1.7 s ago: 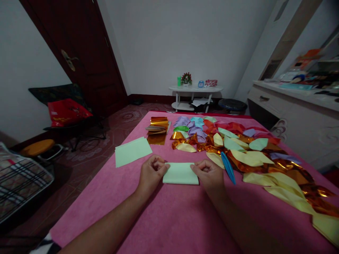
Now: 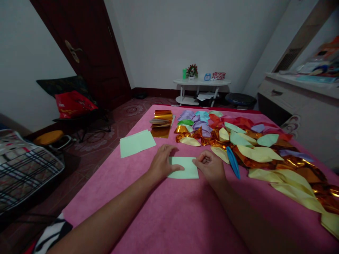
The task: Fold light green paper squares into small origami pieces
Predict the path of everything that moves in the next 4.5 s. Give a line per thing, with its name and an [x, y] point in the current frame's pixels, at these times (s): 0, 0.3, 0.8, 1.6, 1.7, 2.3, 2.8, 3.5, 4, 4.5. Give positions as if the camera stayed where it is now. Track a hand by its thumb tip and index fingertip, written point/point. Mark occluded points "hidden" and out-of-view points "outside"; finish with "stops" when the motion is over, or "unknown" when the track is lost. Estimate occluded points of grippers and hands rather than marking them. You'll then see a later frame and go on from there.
light green paper square: [185, 167] [184, 163] [185, 158] [186, 154] [185, 155] [183, 151] [197, 147] [193, 155] [183, 153] [189, 149]
left hand: [185, 169]/[179, 152] [177, 155]/[173, 154] [182, 159]/[179, 159] [188, 160]/[185, 160] [184, 158]/[181, 159] [193, 161]/[192, 167] [170, 149]/[171, 164] [189, 160]/[191, 169] [195, 166]/[191, 166] [175, 150]/[174, 164]
right hand: [194, 160]/[201, 162] [196, 156]/[204, 158] [195, 157]/[198, 153] [199, 156]/[202, 171] [199, 155]/[202, 171] [195, 159]/[197, 176] [209, 154]/[210, 170] [197, 158]/[201, 174] stops

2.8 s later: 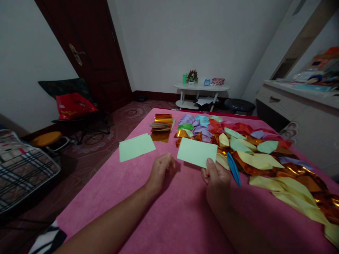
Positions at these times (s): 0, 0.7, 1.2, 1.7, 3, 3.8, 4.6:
light green paper square: [197, 152] [193, 161] [183, 158] [189, 154] [189, 159] [189, 158] [187, 164]
left hand: [170, 153]/[171, 169] [189, 165]/[191, 174] [195, 172]/[191, 172] [175, 155]/[174, 170] [176, 155]/[175, 156] [177, 159]/[175, 149] [181, 164]/[180, 149]
right hand: [209, 160]/[210, 176] [197, 164]/[201, 180] [197, 164]/[200, 183] [199, 163]/[200, 180] [204, 160]/[203, 171] [196, 163]/[202, 173] [192, 167]/[199, 177]

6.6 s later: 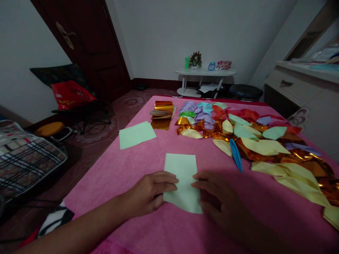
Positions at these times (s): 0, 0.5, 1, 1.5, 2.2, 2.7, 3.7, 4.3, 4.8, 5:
light green paper square: [182, 182] [181, 173] [181, 172] [181, 172] [182, 137] [182, 137] [182, 138] stops
left hand: [168, 197]/[181, 191] [171, 189]/[176, 189] [172, 182]/[166, 187] [171, 187]/[168, 182] [176, 143]/[177, 146] [174, 143]/[178, 143] [174, 146]/[176, 146] [174, 147]/[173, 147] stops
right hand: [207, 199]/[194, 186] [200, 196]/[194, 194] [197, 180]/[200, 185] [195, 181]/[199, 185] [192, 145]/[195, 149] [192, 149]/[194, 151] [198, 147]/[198, 147] [199, 146]/[200, 147] stops

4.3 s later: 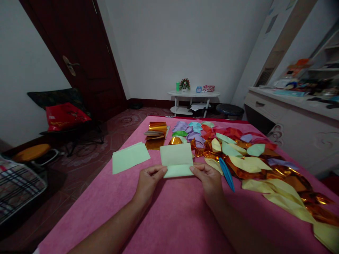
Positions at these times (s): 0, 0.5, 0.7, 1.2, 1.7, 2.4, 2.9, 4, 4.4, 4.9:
light green paper square: [177, 161] [177, 161] [177, 161] [177, 162] [176, 161] [174, 170] [176, 169] [176, 166] [174, 169] [174, 167]
left hand: [167, 169]/[167, 169] [168, 170]/[167, 169] [168, 170]/[166, 170] [168, 170]/[166, 171] [167, 170]/[165, 171] [163, 174]/[162, 175] [165, 177]/[171, 177] [183, 183]/[171, 177] [166, 186]/[169, 175] [167, 186]/[169, 169]
right hand: [191, 167]/[193, 168] [191, 167]/[193, 168] [191, 167]/[193, 169] [190, 167]/[193, 169] [191, 167]/[192, 169] [187, 174]/[191, 174] [190, 176]/[190, 174] [188, 175]/[189, 176] [187, 175]/[184, 171] [164, 205]/[170, 176]

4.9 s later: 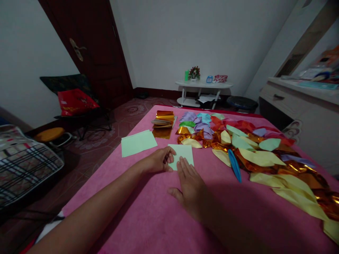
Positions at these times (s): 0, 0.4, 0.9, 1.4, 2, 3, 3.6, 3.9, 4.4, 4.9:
light green paper square: [181, 155] [180, 156] [180, 156] [180, 159] [180, 160] [180, 152] [182, 169] [184, 167] [186, 159] [180, 159]
left hand: [173, 172]/[176, 157] [211, 200]/[206, 164] [183, 200]/[182, 165] [179, 172]/[174, 158] [171, 169]/[173, 171] [168, 157]/[169, 157] [172, 158]/[169, 159] [171, 160]/[170, 160] [167, 154]/[171, 155] [171, 161]/[173, 156]

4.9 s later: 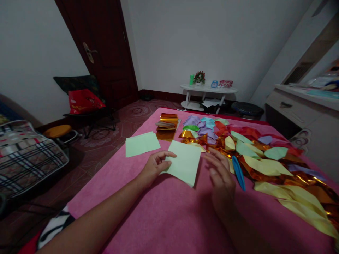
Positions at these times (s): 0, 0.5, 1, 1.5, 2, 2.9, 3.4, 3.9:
light green paper square: [183, 162] [186, 206] [174, 173] [182, 179] [185, 178] [183, 171] stops
left hand: [174, 164]/[176, 159] [178, 187]/[186, 177] [173, 158]/[170, 151] [173, 157]/[168, 147] [180, 170]/[181, 159] [181, 173]/[181, 163] [179, 166]/[179, 161] [179, 171]/[177, 152]
right hand: [212, 166]/[204, 158] [187, 179]/[186, 173] [191, 173]/[195, 175] [196, 169]/[200, 169] [198, 168]/[196, 165] [191, 173]/[191, 162] [194, 170]/[191, 167] [192, 172]/[192, 159]

